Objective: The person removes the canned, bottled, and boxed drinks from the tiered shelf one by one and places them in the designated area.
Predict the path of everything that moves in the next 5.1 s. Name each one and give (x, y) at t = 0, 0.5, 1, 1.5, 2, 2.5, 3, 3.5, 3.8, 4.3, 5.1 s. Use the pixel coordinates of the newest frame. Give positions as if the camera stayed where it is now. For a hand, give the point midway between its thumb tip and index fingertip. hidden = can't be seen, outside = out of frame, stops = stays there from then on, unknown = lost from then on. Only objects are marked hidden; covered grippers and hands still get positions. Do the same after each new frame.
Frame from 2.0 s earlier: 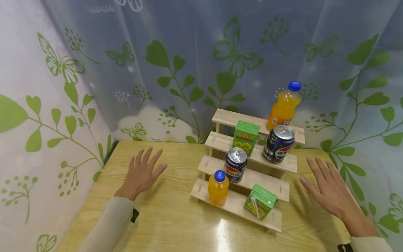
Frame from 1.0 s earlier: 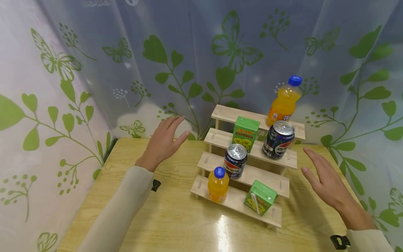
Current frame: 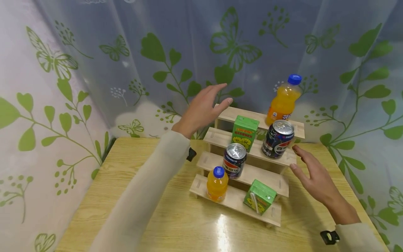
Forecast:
orange soda bottle with blue cap: (283, 103) (283, 103) (283, 103) (283, 103) (284, 103) (284, 103) (282, 102) (271, 91) (255, 90) (228, 89) (187, 102)
left hand: (228, 94) (252, 87) (272, 86) (286, 88) (289, 91) (287, 91) (286, 91) (272, 81) (256, 79) (229, 79) (188, 92)

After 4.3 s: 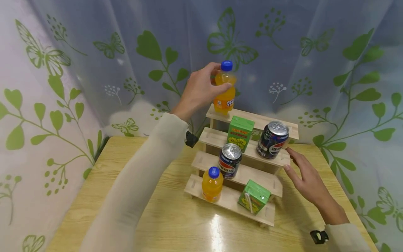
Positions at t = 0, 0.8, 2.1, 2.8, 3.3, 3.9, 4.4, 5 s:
orange soda bottle with blue cap: (225, 89) (183, 101) (150, 124) (139, 137) (138, 146) stops
left hand: (226, 79) (184, 92) (151, 116) (140, 129) (138, 136) (136, 140) (137, 141) (137, 133)

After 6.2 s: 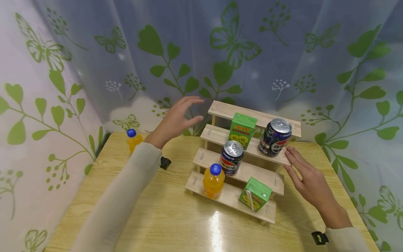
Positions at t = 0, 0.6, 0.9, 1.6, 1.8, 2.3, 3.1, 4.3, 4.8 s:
green drink carton: (242, 130) (242, 130) (242, 130) (243, 130) (243, 131) (242, 130) (222, 120) (177, 124) (170, 134)
left hand: (204, 111) (228, 113) (234, 116) (239, 121) (239, 121) (238, 120) (218, 111) (174, 115) (168, 125)

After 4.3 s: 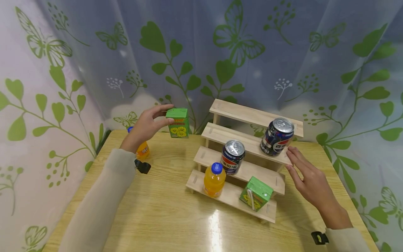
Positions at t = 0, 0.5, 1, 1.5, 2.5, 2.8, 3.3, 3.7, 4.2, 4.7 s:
green drink carton: (178, 122) (171, 132) (168, 138) (166, 143) (165, 147) stops
left hand: (175, 113) (169, 123) (166, 131) (165, 136) (165, 140) (165, 139) (168, 134) (180, 127) (195, 120) (214, 116)

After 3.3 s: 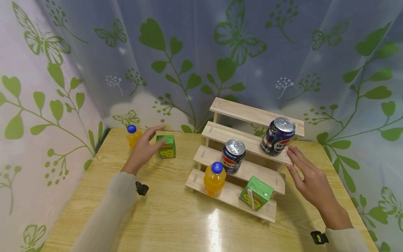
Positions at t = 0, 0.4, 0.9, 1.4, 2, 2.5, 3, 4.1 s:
left hand: (168, 133) (180, 126) (195, 119) (215, 115) (232, 113) (243, 112) (258, 117) (275, 121)

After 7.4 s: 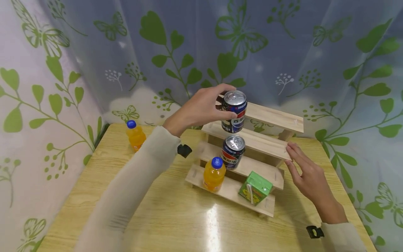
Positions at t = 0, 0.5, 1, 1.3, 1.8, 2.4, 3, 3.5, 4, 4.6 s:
dark Pepsi can: (234, 112) (207, 111) (181, 116) (169, 119) (151, 128) (132, 138) (113, 149) (109, 154) (109, 158) (110, 160)
left hand: (234, 104) (208, 104) (183, 110) (170, 112) (153, 120) (134, 130) (117, 142) (112, 147) (112, 149) (112, 152)

